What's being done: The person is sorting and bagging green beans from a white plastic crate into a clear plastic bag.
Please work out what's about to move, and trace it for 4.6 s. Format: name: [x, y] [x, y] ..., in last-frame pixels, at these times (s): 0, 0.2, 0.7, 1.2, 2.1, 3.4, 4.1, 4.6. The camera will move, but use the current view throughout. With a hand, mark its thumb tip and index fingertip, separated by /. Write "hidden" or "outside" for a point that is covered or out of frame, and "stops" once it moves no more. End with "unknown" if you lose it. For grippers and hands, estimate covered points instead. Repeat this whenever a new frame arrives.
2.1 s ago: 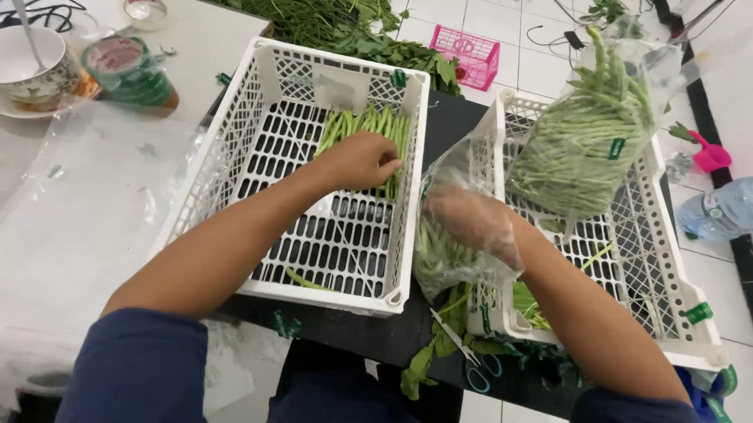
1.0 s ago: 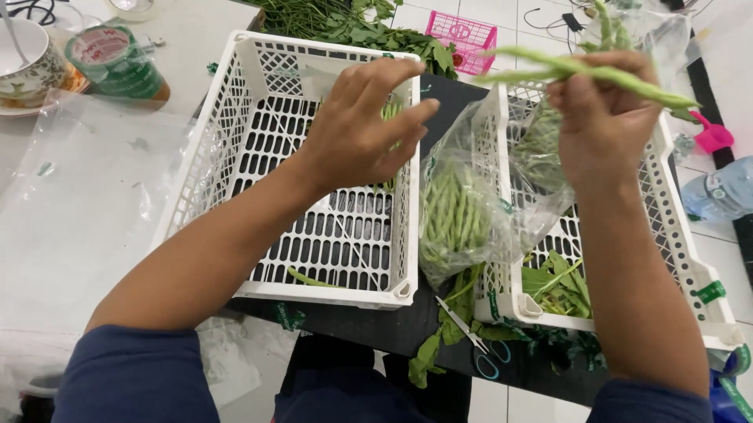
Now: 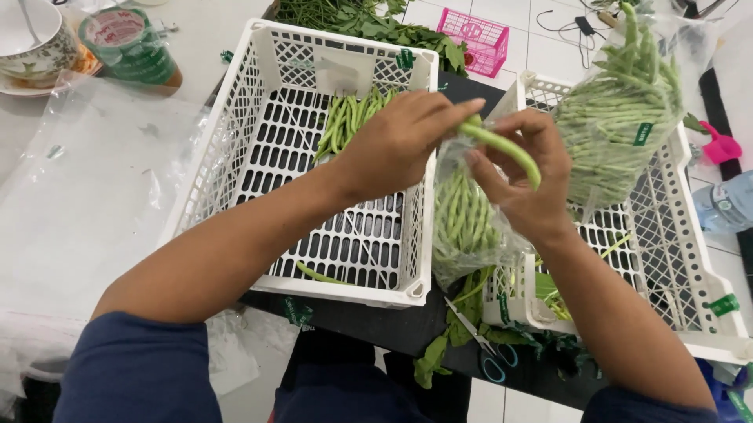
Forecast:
small bunch of green beans: [480, 133] [447, 73] [344, 92] hidden hidden hidden hidden hidden
small bunch of green beans: hidden hidden hidden hidden hidden [499, 137] [469, 143] [453, 121]
left hand: [447, 127]/[483, 106] [422, 89]/[445, 67] [342, 124]/[334, 80] [346, 130]/[343, 134] [337, 124]/[336, 105] [451, 209]/[502, 160] [450, 207]/[499, 150] [450, 110]/[463, 88]
right hand: [467, 151]/[493, 122] [443, 191]/[449, 194] [435, 236]/[433, 208] [473, 245]/[438, 226] [451, 215]/[443, 218] [485, 155]/[488, 143] [460, 175]/[449, 130] [465, 172]/[454, 160]

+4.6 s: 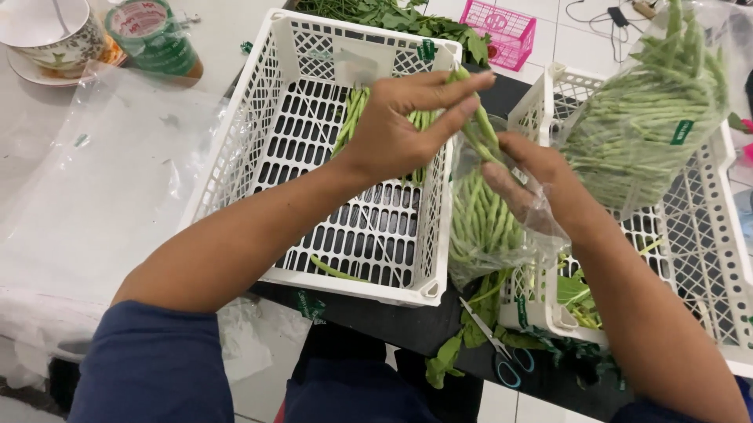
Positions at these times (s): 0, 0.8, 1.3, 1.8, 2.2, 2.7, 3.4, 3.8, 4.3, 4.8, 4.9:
small bunch of green beans: [475, 118] [370, 90] [368, 108] [375, 86] hidden hidden hidden hidden hidden hidden hidden
left hand: [473, 106]/[488, 84] [360, 55]/[363, 28] [358, 123]/[341, 54] [388, 96]/[354, 51] [428, 134]/[409, 103] [395, 128]/[361, 121] [388, 128]/[342, 101] [396, 129]/[353, 110] [399, 132]/[358, 124] [398, 135]/[357, 149] [397, 136]/[357, 155]
right hand: [485, 171]/[474, 159] [456, 202]/[453, 183] [454, 243]/[458, 226] [470, 261]/[449, 217] [478, 265]/[453, 226] [508, 261]/[466, 215] [479, 245]/[465, 217] [467, 228]/[470, 221] [457, 235]/[459, 233] [448, 233]/[450, 231] [447, 231]/[450, 230]

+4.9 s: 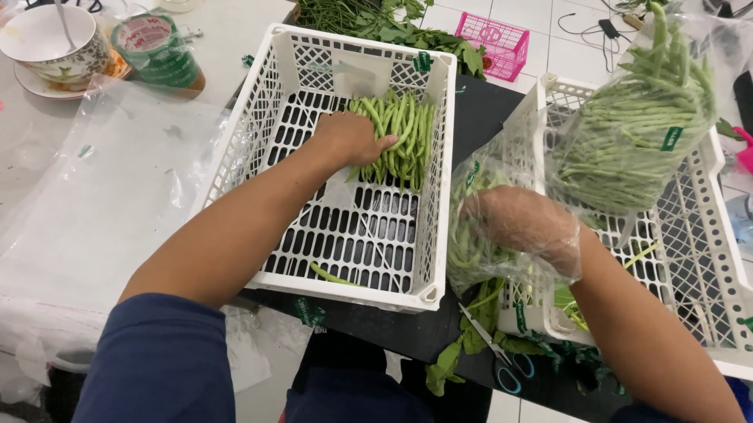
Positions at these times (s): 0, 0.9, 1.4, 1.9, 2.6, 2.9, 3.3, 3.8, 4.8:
small bunch of green beans: hidden hidden hidden [497, 191] [651, 120] [553, 160] [507, 145] [378, 112] hidden
left hand: [397, 141]/[357, 161] [394, 140]/[356, 160] [394, 139]/[359, 154] [408, 130]/[363, 153] [476, 153]/[489, 114] [491, 190]/[507, 158] [474, 153]/[486, 141] [376, 121]/[374, 98] [390, 130]/[380, 109]
right hand: [447, 233]/[449, 232] [437, 222]/[441, 221] [439, 216]/[443, 215] [491, 198]/[480, 203] [625, 125]/[623, 101] [522, 168]/[533, 143] [481, 168]/[495, 130] [453, 196]/[452, 182] [450, 249]/[476, 205]

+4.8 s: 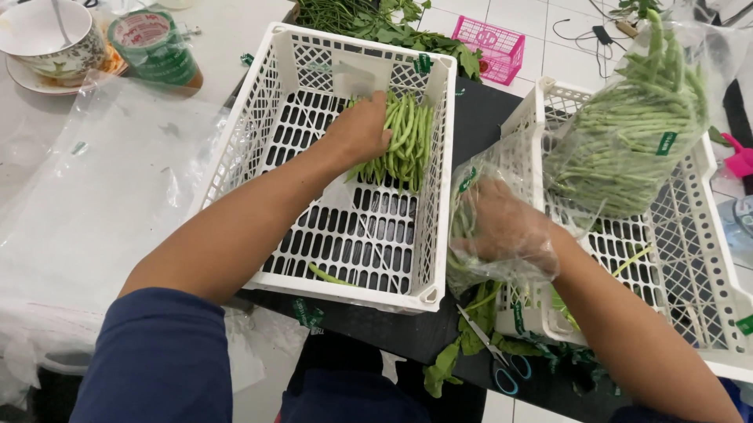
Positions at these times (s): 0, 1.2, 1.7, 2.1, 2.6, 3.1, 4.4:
small bunch of green beans: hidden hidden hidden hidden [486, 178] [509, 165] [523, 108]
left hand: [391, 132]/[381, 110] [401, 133]/[388, 114] [403, 130]/[388, 114] [405, 132]/[390, 119] [409, 128]/[392, 113] [412, 126]/[394, 117] [476, 127]/[490, 86]
right hand: [450, 251]/[475, 207] [477, 205]/[476, 192] [484, 192]/[481, 191] [482, 190]/[486, 186] [499, 168]/[486, 167] [535, 135]/[533, 135] [567, 134]/[575, 145]

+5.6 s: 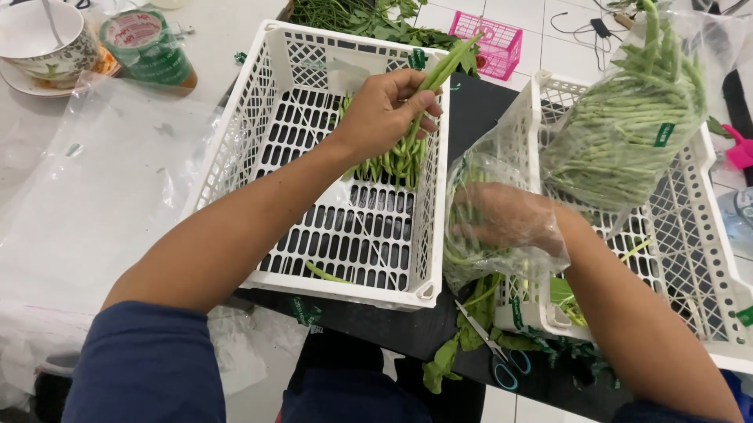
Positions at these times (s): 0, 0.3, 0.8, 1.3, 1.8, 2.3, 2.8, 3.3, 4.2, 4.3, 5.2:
small bunch of green beans: [435, 80] [427, 74] [418, 82] [411, 75] [424, 87] [411, 84] [407, 82] [372, 120] hidden hidden hidden
left hand: [430, 99]/[438, 99] [420, 90]/[435, 92] [415, 87]/[433, 89] [408, 87]/[423, 80] [423, 102]/[438, 94] [413, 95]/[433, 90] [407, 98]/[418, 99] [355, 120]/[361, 80] [398, 168]/[410, 126] [394, 173]/[411, 134] [412, 166]/[426, 150]
right hand: [451, 228]/[453, 208] [446, 229]/[451, 201] [445, 231]/[449, 204] [448, 231]/[451, 196] [447, 232]/[450, 195] [447, 233]/[451, 199] [446, 239]/[464, 182] [449, 243]/[469, 199] [477, 230]/[486, 211] [471, 233]/[484, 208] [461, 209]/[460, 194]

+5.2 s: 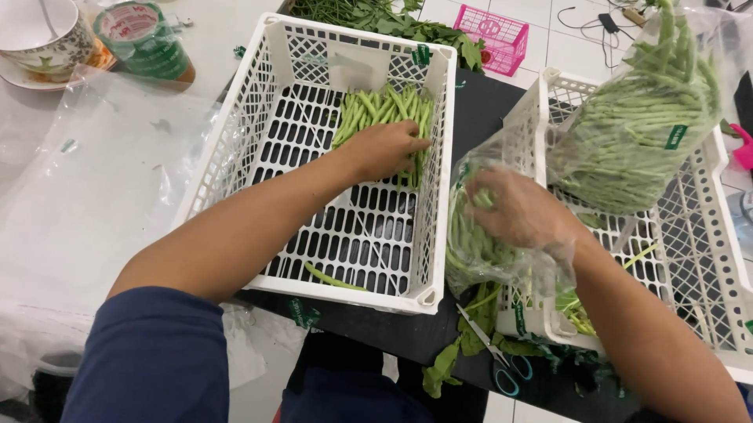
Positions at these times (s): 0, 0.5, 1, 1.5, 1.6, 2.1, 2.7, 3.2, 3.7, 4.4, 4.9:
small bunch of green beans: hidden hidden hidden [508, 159] [530, 140] [632, 140] [529, 164] [473, 90] [411, 70] [417, 81] [419, 82]
left hand: [414, 165]/[429, 148] [410, 154]/[416, 146] [412, 154]/[414, 150] [422, 125]/[414, 120] [428, 117]/[422, 115] [449, 102]/[464, 75] [495, 159]/[495, 148] [452, 120]/[474, 111] [418, 87]/[427, 85] [426, 95]/[435, 92] [427, 98]/[435, 94]
right hand: [464, 210]/[463, 195] [463, 216]/[451, 202] [465, 226]/[447, 201] [551, 141]/[497, 146] [564, 164]/[543, 131] [627, 181]/[643, 190] [544, 184]/[567, 169] [517, 147]/[517, 161] [459, 213]/[475, 217] [455, 218]/[460, 212] [455, 218]/[459, 208]

